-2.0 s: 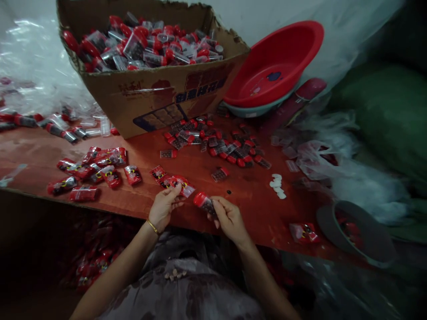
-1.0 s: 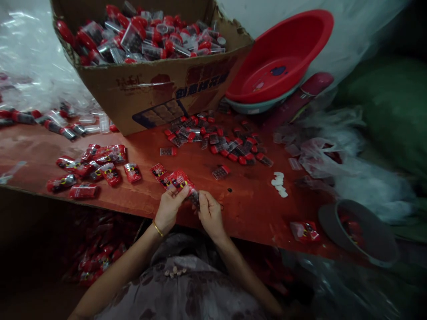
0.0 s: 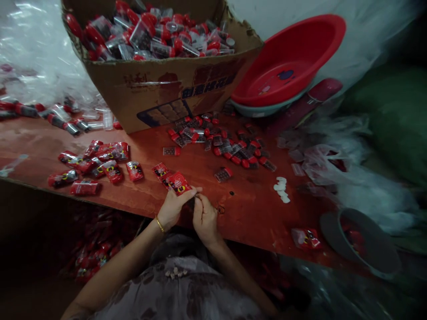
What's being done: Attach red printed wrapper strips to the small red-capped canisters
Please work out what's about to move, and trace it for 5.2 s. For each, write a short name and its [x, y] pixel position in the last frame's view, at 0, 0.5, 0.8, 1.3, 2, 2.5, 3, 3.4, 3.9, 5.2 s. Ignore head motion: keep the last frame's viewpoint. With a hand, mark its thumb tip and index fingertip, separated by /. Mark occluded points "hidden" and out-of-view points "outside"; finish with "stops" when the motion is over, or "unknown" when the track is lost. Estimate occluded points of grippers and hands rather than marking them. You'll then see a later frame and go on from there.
small red-capped canister: [190, 196] [198, 194] [190, 195] [194, 195] [194, 188] [196, 194] [201, 201] [198, 196] [195, 195] [197, 199]
red printed wrapper sleeve: [179, 184] [190, 177] [186, 180] [183, 184] [194, 185] [196, 193] [200, 200] [198, 195] [195, 194] [197, 199]
left hand: [197, 189]/[197, 188] [195, 190]/[198, 197] [199, 195]/[198, 195] [195, 188]/[199, 187] [198, 193]/[200, 190] [195, 199]/[200, 191] [195, 203]/[196, 190] [188, 205]/[191, 188] [196, 198]/[197, 189] [193, 200]/[197, 194]
right hand: [197, 200]/[190, 194] [206, 193]/[197, 198] [202, 194]/[195, 191] [201, 194]/[192, 190] [201, 193]/[197, 193] [199, 199]/[197, 193] [192, 208]/[192, 195] [188, 201]/[191, 197] [203, 197]/[199, 196] [197, 199]/[195, 199]

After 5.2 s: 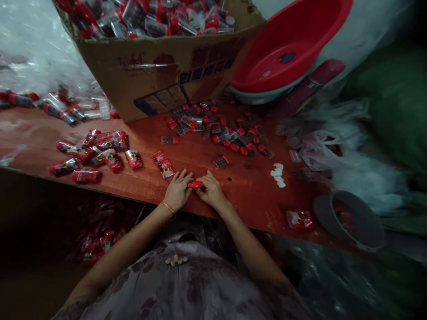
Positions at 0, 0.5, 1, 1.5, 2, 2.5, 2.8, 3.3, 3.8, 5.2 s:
small red-capped canister: [195, 185] [135, 158] [69, 132] stops
red printed wrapper sleeve: [195, 185] [135, 158] [69, 132] stops
red printed wrapper sleeve: hidden hidden [165, 167] [165, 167] [170, 172] [169, 168] [166, 164] [164, 159] [157, 157] [188, 163]
left hand: [191, 186]/[196, 180] [143, 160]/[149, 162] unknown
right hand: [195, 185]/[194, 185] [200, 181]/[197, 182] [214, 166]/[218, 157] [190, 176]/[189, 170] [179, 178]/[179, 172] [173, 169]/[175, 165] [173, 159]/[174, 159] [168, 167]/[165, 160] [168, 164]/[164, 158] [205, 162]/[216, 160]

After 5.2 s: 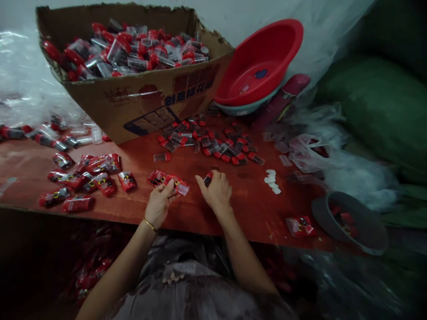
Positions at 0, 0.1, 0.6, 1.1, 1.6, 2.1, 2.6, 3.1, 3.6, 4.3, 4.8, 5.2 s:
small red-capped canister: [209, 179] [208, 180] [212, 186] [207, 202] [200, 205] [196, 202] [197, 203] [196, 207] [193, 200] [196, 207] [202, 219] [208, 216]
red printed wrapper sleeve: [177, 185] [177, 186] [175, 190] [176, 190] [179, 192] [177, 191] [175, 192] [183, 198] [183, 189] [188, 190] [208, 212] [202, 195]
left hand: [176, 181]/[174, 184] [175, 181]/[175, 185] [173, 186]/[171, 189] [174, 185]/[174, 188] [176, 186]/[177, 188] [178, 186]/[177, 188] [176, 185]/[174, 185] [183, 194]/[182, 193] [190, 197]/[185, 190] [194, 206]/[192, 201] [203, 224]/[203, 220] [213, 211]/[209, 207]
right hand: [198, 178]/[208, 175] [201, 181]/[215, 175] [211, 190]/[211, 181] [212, 198]/[205, 193] [203, 211]/[198, 198] [199, 208]/[193, 200] [201, 206]/[197, 199] [202, 202]/[197, 205] [201, 199]/[198, 197] [200, 208]/[195, 207] [210, 216]/[212, 209] [229, 207]/[229, 192]

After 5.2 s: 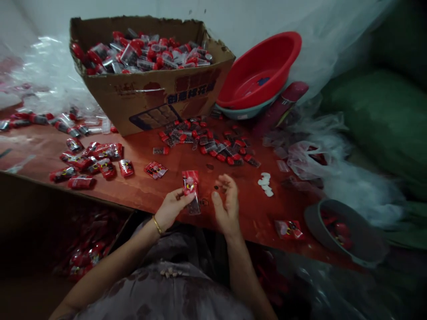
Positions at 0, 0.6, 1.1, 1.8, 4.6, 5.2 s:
small red-capped canister: [193, 201] [206, 194] [187, 187] [160, 184] [111, 176] [111, 176]
red printed wrapper sleeve: [190, 182] [199, 174] [175, 174] [152, 178] [111, 176] [111, 176]
pile of red-capped canisters: [208, 142] [208, 142] [208, 142] [208, 142] [216, 155] [216, 152]
left hand: [197, 196]/[196, 195] [199, 185]/[206, 190] [184, 176]/[188, 180] [156, 178]/[169, 184] [156, 219]/[158, 217] [156, 172]/[157, 168]
right hand: [212, 194]/[215, 181] [212, 200]/[208, 211] [191, 193]/[190, 205] [158, 182]/[163, 196] [199, 135]/[201, 129] [177, 171]/[179, 158]

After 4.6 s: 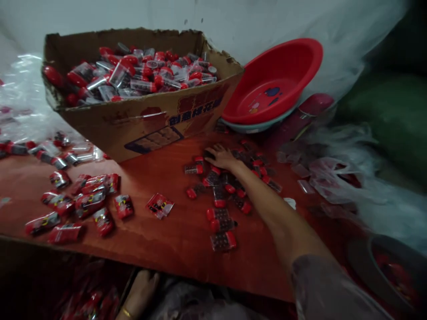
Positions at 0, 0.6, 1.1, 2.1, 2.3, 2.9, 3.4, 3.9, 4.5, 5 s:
small red-capped canister: [223, 241] [223, 241] [223, 241] [223, 241] [223, 241] [223, 241] [223, 241] [223, 241] [223, 241] [237, 242]
red printed wrapper sleeve: [161, 206] [161, 206] [161, 206] [174, 204] [175, 202] [184, 194] [191, 199] [192, 197] [183, 212] [187, 218]
stack of red printed wrappers: [159, 205] [159, 205] [159, 205] [159, 205] [159, 205] [159, 205] [168, 200] [164, 204] [159, 206] [159, 206]
left hand: [163, 276]/[165, 269] [160, 220]/[161, 210] [161, 211]/[165, 201] [169, 208]/[172, 207] unknown
right hand: [205, 157]/[206, 149] [185, 210]/[186, 191] [207, 219]/[205, 204] [180, 207]/[180, 220] [184, 201]/[182, 213] [191, 202]/[186, 204] [199, 207]/[194, 211] [200, 205]/[195, 210] [207, 219]/[200, 215] [234, 245]/[242, 235]

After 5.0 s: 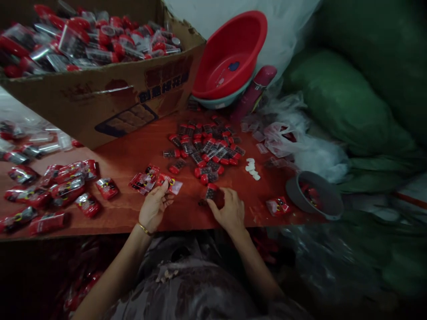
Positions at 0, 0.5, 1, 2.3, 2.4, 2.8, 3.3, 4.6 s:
small red-capped canister: [211, 193] [214, 190] [191, 207] [183, 194] [182, 193] [176, 196] hidden [161, 200]
red printed wrapper sleeve: [169, 184] [170, 189] [176, 194] [167, 182] [165, 181] [162, 187] [157, 182] [151, 194]
left hand: [170, 181]/[169, 188] [165, 184]/[168, 190] [171, 190]/[171, 198] [173, 192]/[178, 190] [171, 192]/[177, 190] [170, 190]/[173, 186] [171, 189]/[176, 185] [161, 195]/[173, 192]
right hand: [210, 198]/[216, 190] [212, 194]/[213, 190] [195, 205]/[192, 204] [182, 197]/[179, 193] [180, 197]/[177, 194] [173, 201]/[169, 196] unknown

